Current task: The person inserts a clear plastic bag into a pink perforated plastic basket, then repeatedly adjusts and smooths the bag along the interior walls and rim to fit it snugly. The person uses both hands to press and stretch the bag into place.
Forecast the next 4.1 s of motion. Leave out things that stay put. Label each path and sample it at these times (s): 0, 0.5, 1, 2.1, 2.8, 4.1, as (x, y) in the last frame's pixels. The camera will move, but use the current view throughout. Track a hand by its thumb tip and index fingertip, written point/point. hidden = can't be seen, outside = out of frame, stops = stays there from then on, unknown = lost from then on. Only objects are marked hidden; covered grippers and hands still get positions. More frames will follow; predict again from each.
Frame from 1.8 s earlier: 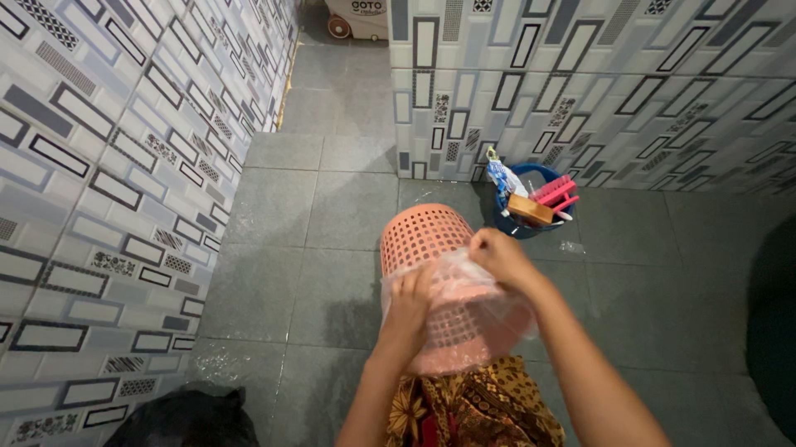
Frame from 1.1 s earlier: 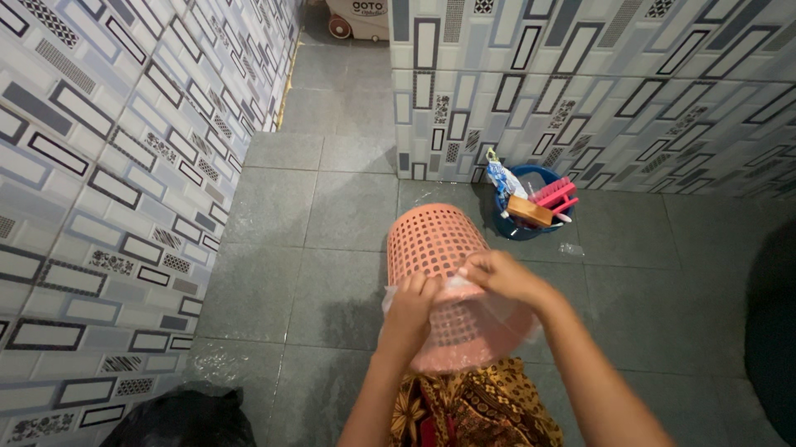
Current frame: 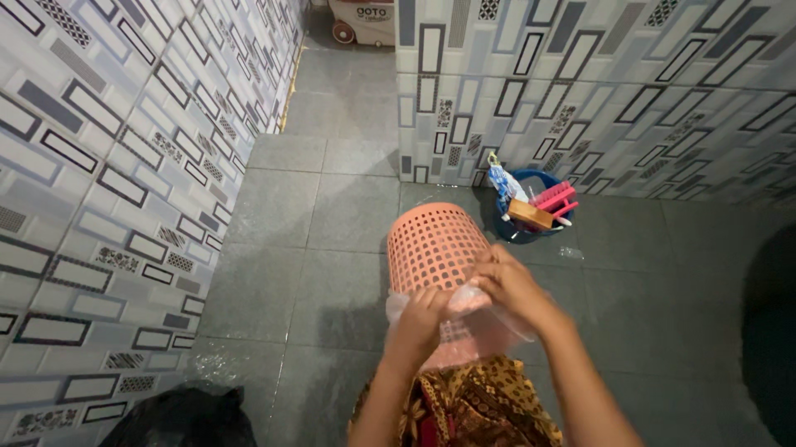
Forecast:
clear plastic bag: (460, 323) (461, 322) (457, 322) (453, 332) (439, 337) (440, 330)
left hand: (437, 309)/(448, 294) (450, 319)/(450, 290) (437, 309)/(436, 298) (427, 310)/(432, 299) (433, 309)/(433, 297) (405, 315)/(413, 314)
right hand: (471, 278)/(465, 272) (453, 270)/(465, 270) (468, 318)/(457, 291) (467, 328)/(468, 304) (440, 318)/(445, 305) (470, 306)/(471, 299)

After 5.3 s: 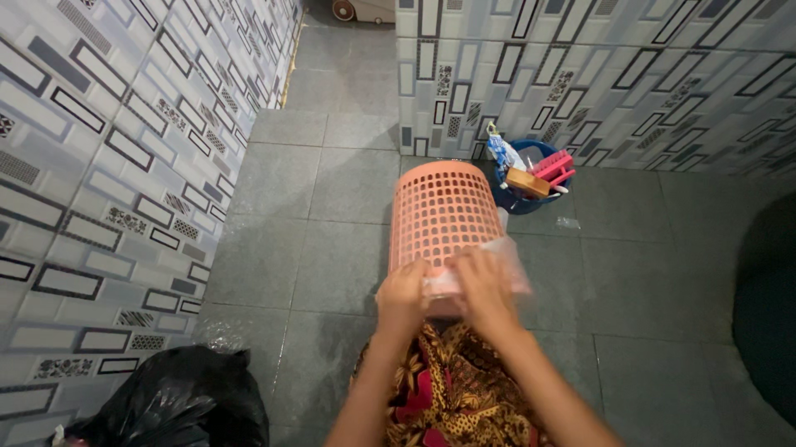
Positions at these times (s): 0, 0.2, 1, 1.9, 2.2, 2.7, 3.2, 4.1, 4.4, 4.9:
pink perforated plastic basket: (448, 236) (440, 233) (451, 239) (445, 240) (438, 236) (447, 239) (446, 238) (446, 238) (422, 230) (434, 233)
clear plastic bag: (450, 281) (450, 280) (446, 288) (443, 289) (438, 290) (446, 290) (449, 294) (449, 287) (427, 275) (432, 285)
left hand: (429, 280)/(428, 273) (422, 287)/(422, 282) (420, 277)/(420, 273) (418, 275)/(420, 269) (446, 280)/(435, 282) (423, 288)/(419, 287) (447, 278)/(434, 289) (425, 285)/(431, 285) (404, 274)/(403, 275) (414, 283)/(412, 280)
right hand: (460, 289)/(453, 265) (470, 286)/(470, 265) (457, 276)/(456, 282) (461, 281)/(463, 288) (441, 293)/(451, 296) (463, 284)/(458, 288) (455, 290)/(458, 288) (463, 262)/(462, 237) (444, 299)/(452, 259) (445, 289)/(451, 277)

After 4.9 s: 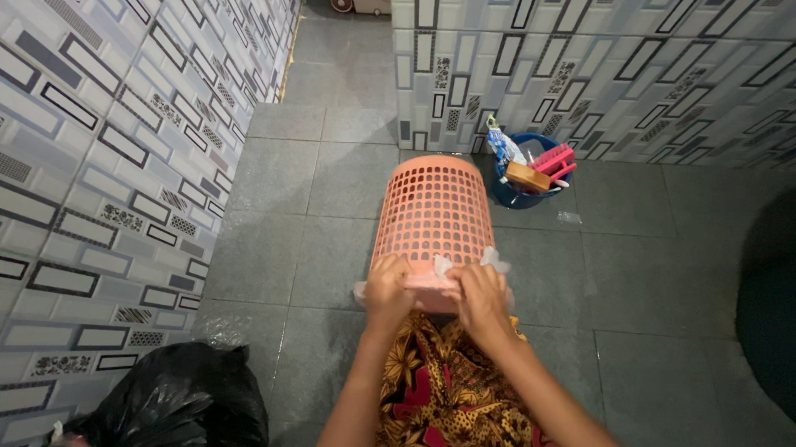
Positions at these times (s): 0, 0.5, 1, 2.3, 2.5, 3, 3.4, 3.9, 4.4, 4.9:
pink perforated plastic basket: (433, 231) (440, 232) (446, 232) (437, 239) (432, 239) (442, 246) (442, 264) (450, 273) (448, 273) (442, 267)
clear plastic bag: (432, 283) (445, 294) (452, 294) (450, 297) (447, 293) (450, 302) (449, 312) (459, 334) (463, 338) (453, 328)
left hand: (413, 281)/(411, 277) (447, 289)/(443, 272) (445, 277)/(440, 287) (459, 285)/(453, 276) (448, 278)/(438, 277) (444, 279)/(442, 266) (423, 288)/(425, 274) (451, 294)/(452, 279) (465, 314)/(467, 304) (431, 313)/(437, 303)
right hand: (444, 287)/(450, 275) (445, 305)/(446, 287) (454, 282)/(462, 282) (458, 286)/(464, 275) (456, 288)/(470, 273) (459, 274)/(459, 274) (459, 297)/(463, 281) (459, 300)/(458, 291) (480, 314)/(477, 303) (472, 312)/(483, 316)

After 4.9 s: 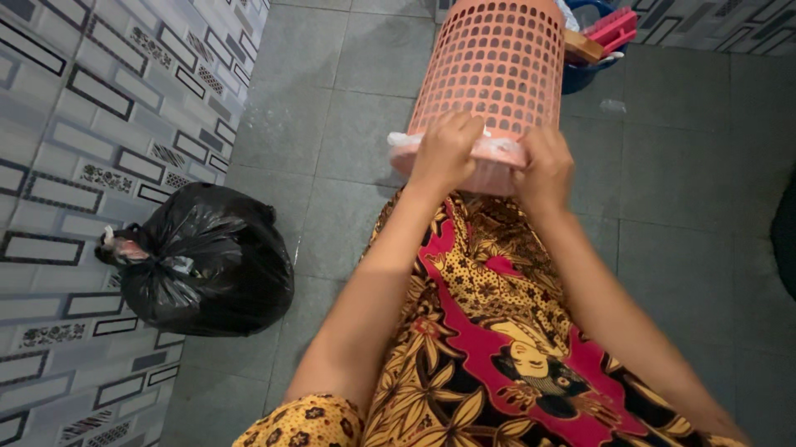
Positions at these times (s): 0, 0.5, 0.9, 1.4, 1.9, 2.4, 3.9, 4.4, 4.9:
left hand: (468, 143)/(478, 127) (463, 138)/(468, 117) (476, 144)/(477, 130) (468, 150)/(477, 138) (463, 146)/(469, 136) (484, 135)/(496, 112) (465, 126)/(474, 116) (488, 127)/(492, 120) (499, 131)/(499, 120)
right hand: (511, 146)/(524, 145) (503, 143)/(526, 134) (500, 146)/(506, 150) (517, 148)/(521, 151) (532, 144)/(538, 144) (500, 132)/(510, 119) (510, 137)/(520, 135) (497, 133)/(518, 137) (497, 144)/(507, 142)

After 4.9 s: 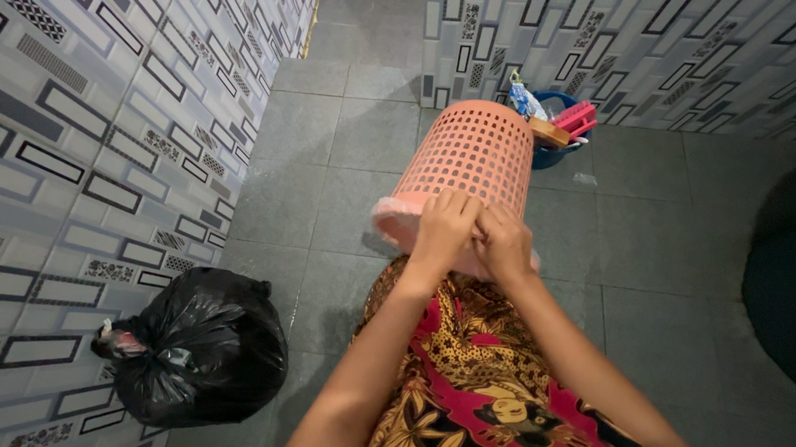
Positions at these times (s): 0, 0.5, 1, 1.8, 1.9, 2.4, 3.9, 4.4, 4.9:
pink perforated plastic basket: (468, 184) (454, 181) (454, 181) (471, 184) (471, 184) (463, 186) (466, 197) (453, 192) (460, 187)
left hand: (474, 218)/(473, 210) (445, 215)/(451, 207) (459, 215)/(459, 209) (419, 218)/(416, 216) (419, 217)/(418, 209) (471, 219)/(487, 188) (420, 214)/(422, 208) (468, 213)/(472, 208) (431, 223)/(437, 212)
right hand: (474, 227)/(483, 227) (474, 223)/(491, 220) (469, 237)/(481, 215) (494, 223)/(508, 218) (495, 218)/(504, 217) (475, 226)/(488, 196) (518, 213)/(527, 223) (484, 219)/(494, 220) (484, 215)/(501, 212)

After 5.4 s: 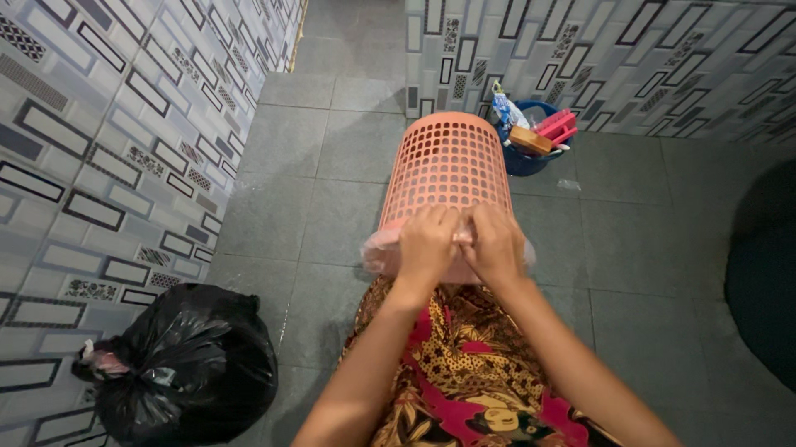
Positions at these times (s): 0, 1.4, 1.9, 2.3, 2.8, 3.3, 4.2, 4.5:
pink perforated plastic basket: (449, 196) (432, 190) (484, 201) (495, 226) (484, 218) (456, 213) (474, 219) (500, 234)
clear plastic bag: (453, 251) (439, 213) (484, 204) (495, 227) (485, 216) (455, 209) (472, 219) (495, 234)
left hand: (450, 227)/(452, 222) (406, 189)/(405, 182) (401, 207)/(404, 211) (411, 230)/(411, 239) (406, 227)/(408, 229) (378, 220)/(381, 219) (396, 217)/(397, 217) (414, 226)/(416, 223)
right hand: (464, 233)/(471, 222) (477, 191)/(489, 156) (418, 251)/(417, 234) (424, 253)/(428, 236) (435, 258)/(435, 246) (473, 280)/(472, 249) (468, 211)/(449, 192) (491, 200)/(481, 183)

